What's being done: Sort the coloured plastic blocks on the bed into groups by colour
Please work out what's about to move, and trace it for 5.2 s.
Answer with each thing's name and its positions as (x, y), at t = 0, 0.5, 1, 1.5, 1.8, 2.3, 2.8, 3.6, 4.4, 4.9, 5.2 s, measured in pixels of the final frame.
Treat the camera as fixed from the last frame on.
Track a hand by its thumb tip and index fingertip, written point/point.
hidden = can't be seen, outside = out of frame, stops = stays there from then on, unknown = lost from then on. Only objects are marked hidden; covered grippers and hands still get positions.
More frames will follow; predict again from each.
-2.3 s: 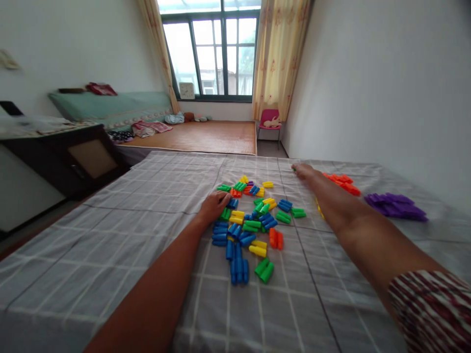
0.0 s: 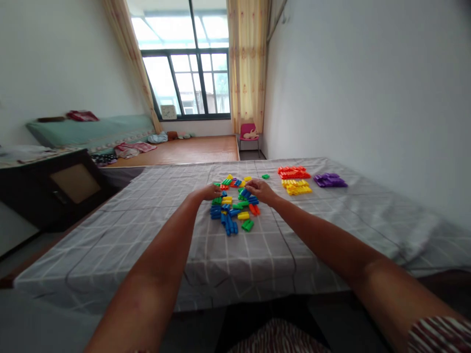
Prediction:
blue plastic block: (248, 188) (286, 199) (288, 204) (294, 203) (298, 203) stops
green plastic block: hidden hidden hidden hidden hidden hidden (243, 190) (332, 192) (337, 192) stops
left hand: (224, 189)/(222, 193) (200, 195)/(201, 194) (200, 196)/(201, 195) (200, 196)/(201, 195) (200, 196)/(201, 196) stops
right hand: (246, 188)/(246, 189) (279, 193)/(279, 196) (288, 200)/(284, 198) (296, 208)/(290, 199) (299, 208)/(294, 200) (285, 191)/(284, 191) (241, 194)/(239, 189) (340, 193)/(336, 184) (335, 192)/(339, 185) (268, 193)/(263, 188) (248, 190)/(247, 187)

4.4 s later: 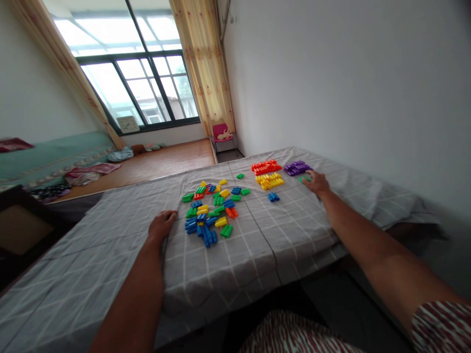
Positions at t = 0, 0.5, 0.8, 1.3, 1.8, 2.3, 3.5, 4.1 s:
green plastic block: hidden hidden hidden (263, 174) (310, 181) (306, 175) (299, 194) (313, 177)
yellow plastic block: (225, 193) (225, 193) (225, 193) (266, 169) (312, 175) (308, 170) hidden hidden
right hand: (303, 179)/(305, 172) (242, 194)/(237, 190) (224, 195)/(222, 192) (262, 177)/(259, 168) (312, 179)/(310, 173) (308, 176)/(308, 169) (282, 182)/(285, 180) (315, 180)/(309, 175)

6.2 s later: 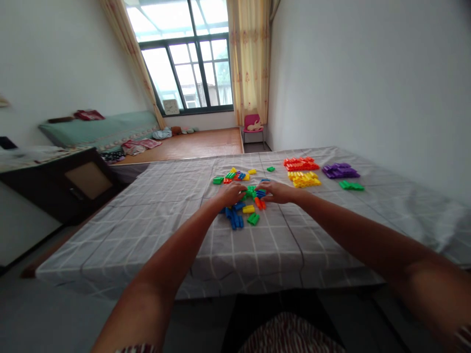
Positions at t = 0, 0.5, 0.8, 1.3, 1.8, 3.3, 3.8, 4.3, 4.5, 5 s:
green plastic block: hidden (236, 179) (246, 188) (317, 157) (366, 182) (366, 186) (366, 186) (366, 186) (366, 186) hidden
green plastic block: (219, 180) (219, 180) (219, 180) (219, 180) (219, 180) (217, 183) (224, 179) (257, 178) (291, 163) (348, 179)
left hand: (243, 194)/(246, 191) (231, 182)/(234, 180) (242, 186)/(245, 185) (212, 175)/(214, 175) (214, 178)/(216, 179) (209, 188)/(214, 183) (222, 183)/(222, 177) (219, 180)/(221, 180) (211, 179)/(212, 179) (210, 181)/(211, 181)
right hand: (263, 197)/(257, 191) (257, 185)/(254, 180) (249, 189)/(245, 183) (320, 159)/(322, 159) (374, 182)/(375, 184) (217, 182)/(216, 179) (224, 184)/(225, 179) (256, 179)/(257, 176) (292, 166)/(293, 163) (356, 181)/(358, 181)

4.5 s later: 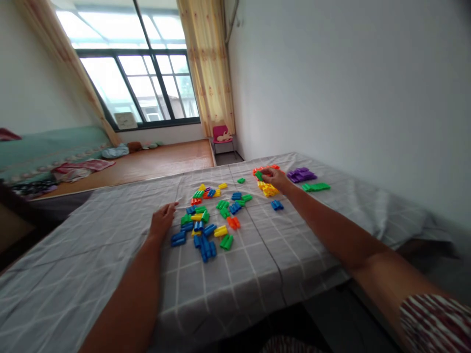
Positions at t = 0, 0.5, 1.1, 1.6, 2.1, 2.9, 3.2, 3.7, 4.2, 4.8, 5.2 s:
green plastic block: (260, 176) (311, 183) hidden hidden hidden hidden hidden hidden hidden hidden hidden
green plastic block: hidden (203, 210) (203, 210) (202, 213) (210, 208) (323, 180) hidden hidden hidden hidden hidden
green plastic block: (223, 205) (223, 205) (223, 205) (223, 205) (223, 205) (223, 205) (223, 205) (223, 205) (223, 206) (243, 186) (322, 169)
left hand: (177, 204)/(179, 203) (176, 206)/(178, 205) (191, 213)/(193, 209) (195, 216)/(195, 213) (198, 208)/(200, 209) (193, 207)/(194, 209) (191, 206)/(192, 208) (199, 218)/(201, 213) (192, 216)/(198, 213) (181, 211)/(184, 209) (182, 211)/(184, 210)
right hand: (262, 178)/(262, 175) (318, 184)/(318, 184) (309, 175)/(305, 168) (249, 196)/(243, 192) (212, 215)/(206, 207) (325, 181)/(329, 182) unknown

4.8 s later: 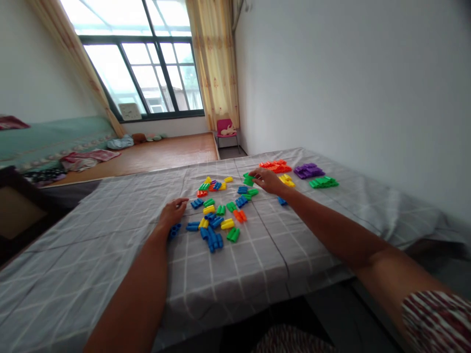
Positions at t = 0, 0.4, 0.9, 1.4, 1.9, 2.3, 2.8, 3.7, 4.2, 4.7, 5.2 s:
green plastic block: (249, 179) (330, 165) (343, 175) (329, 173) (328, 175) (333, 190) stops
green plastic block: (231, 207) (231, 207) (231, 207) (231, 207) (231, 207) (231, 207) (231, 207) (248, 193) (334, 180) (328, 180) hidden
left hand: (186, 203)/(189, 201) (188, 203)/(189, 202) (188, 203)/(189, 202) (188, 203)/(189, 202) (188, 204)/(189, 202) (188, 204)/(189, 202) (186, 202)/(190, 200) (177, 200)/(181, 198) (179, 200)/(181, 199) stops
right hand: (254, 180)/(250, 177) (335, 167)/(335, 166) (349, 176)/(348, 177) (335, 174)/(334, 173) (333, 175)/(333, 175) (339, 189)/(340, 190) (305, 178)/(304, 177) (248, 195)/(247, 192) (340, 180)/(342, 181) (336, 184)/(338, 185) (275, 190)/(270, 187)

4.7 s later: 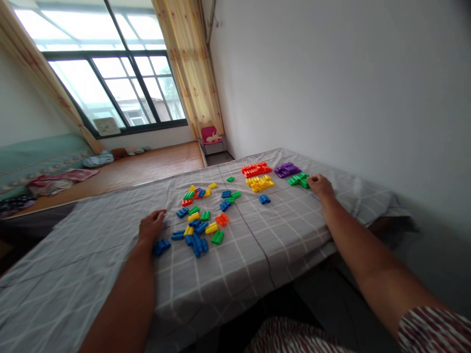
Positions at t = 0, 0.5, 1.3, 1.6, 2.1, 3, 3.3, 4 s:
green plastic block: (230, 200) (230, 200) (252, 191) (300, 166) (308, 178) hidden hidden hidden
right hand: (310, 179)/(312, 180) (255, 191)/(250, 189) (248, 188)/(253, 187) (301, 167)/(304, 167) (316, 181)/(318, 182) (251, 193)/(246, 191) (240, 201)/(235, 196) unknown

